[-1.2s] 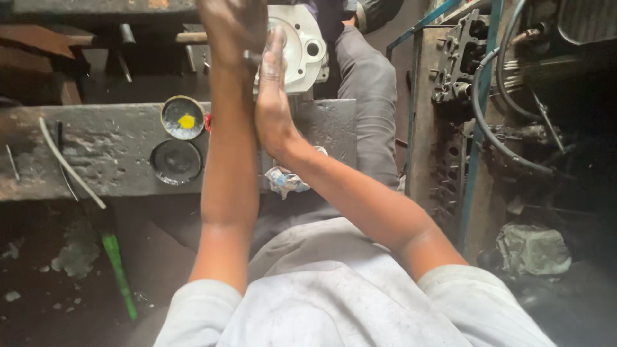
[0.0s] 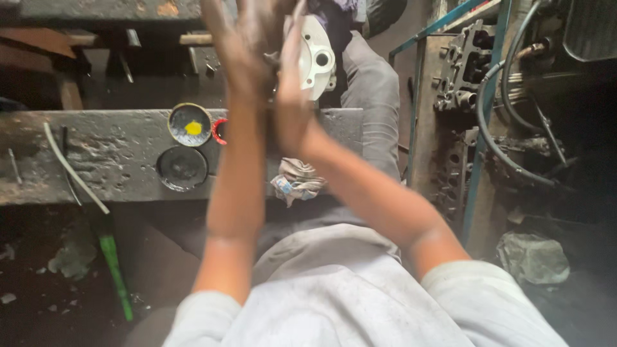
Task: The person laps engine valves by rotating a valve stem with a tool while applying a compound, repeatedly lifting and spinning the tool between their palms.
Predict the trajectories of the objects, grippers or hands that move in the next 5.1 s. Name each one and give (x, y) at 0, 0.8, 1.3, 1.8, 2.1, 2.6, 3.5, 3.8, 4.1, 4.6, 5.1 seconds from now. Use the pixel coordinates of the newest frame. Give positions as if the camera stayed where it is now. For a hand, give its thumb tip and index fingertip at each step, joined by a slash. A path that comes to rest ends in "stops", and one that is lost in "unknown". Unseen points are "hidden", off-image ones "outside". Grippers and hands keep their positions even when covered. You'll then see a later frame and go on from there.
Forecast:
valve lapping stick with orange suction cup: hidden (288, 77) (295, 73) (282, 54) (296, 61) (282, 66) (301, 48) (307, 43) (304, 45) (298, 50) (300, 62)
left hand: (235, 26)/outside (268, 153)/(245, 95) (161, 133)/(164, 99) (207, 85)/(206, 46) (149, 95)/(155, 62) (150, 99)/(156, 64) (267, 43)/outside (315, 103)/(290, 41) (271, 50)/(272, 0) (327, 117)/(290, 57) (317, 125)/(277, 51)

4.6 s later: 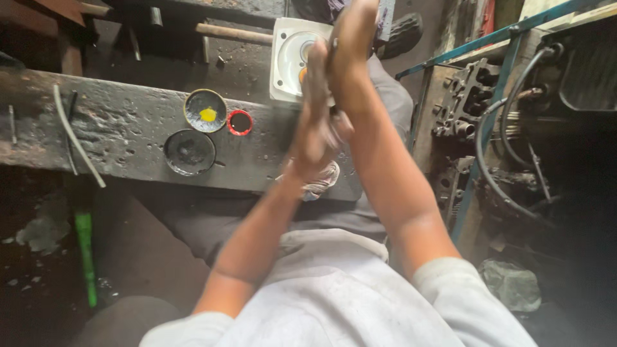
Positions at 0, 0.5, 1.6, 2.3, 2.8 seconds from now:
valve lapping stick with orange suction cup: (319, 60) (320, 71) (296, 82) (301, 81) (303, 80)
left hand: (344, 125)/(316, 64) (341, 130)/(310, 57) (207, 114)/(211, 88) outside (278, 14)/outside
right hand: (355, 16)/outside (362, 5)/outside (297, 21)/(302, 74) (305, 57)/(300, 25) (319, 56)/(321, 28)

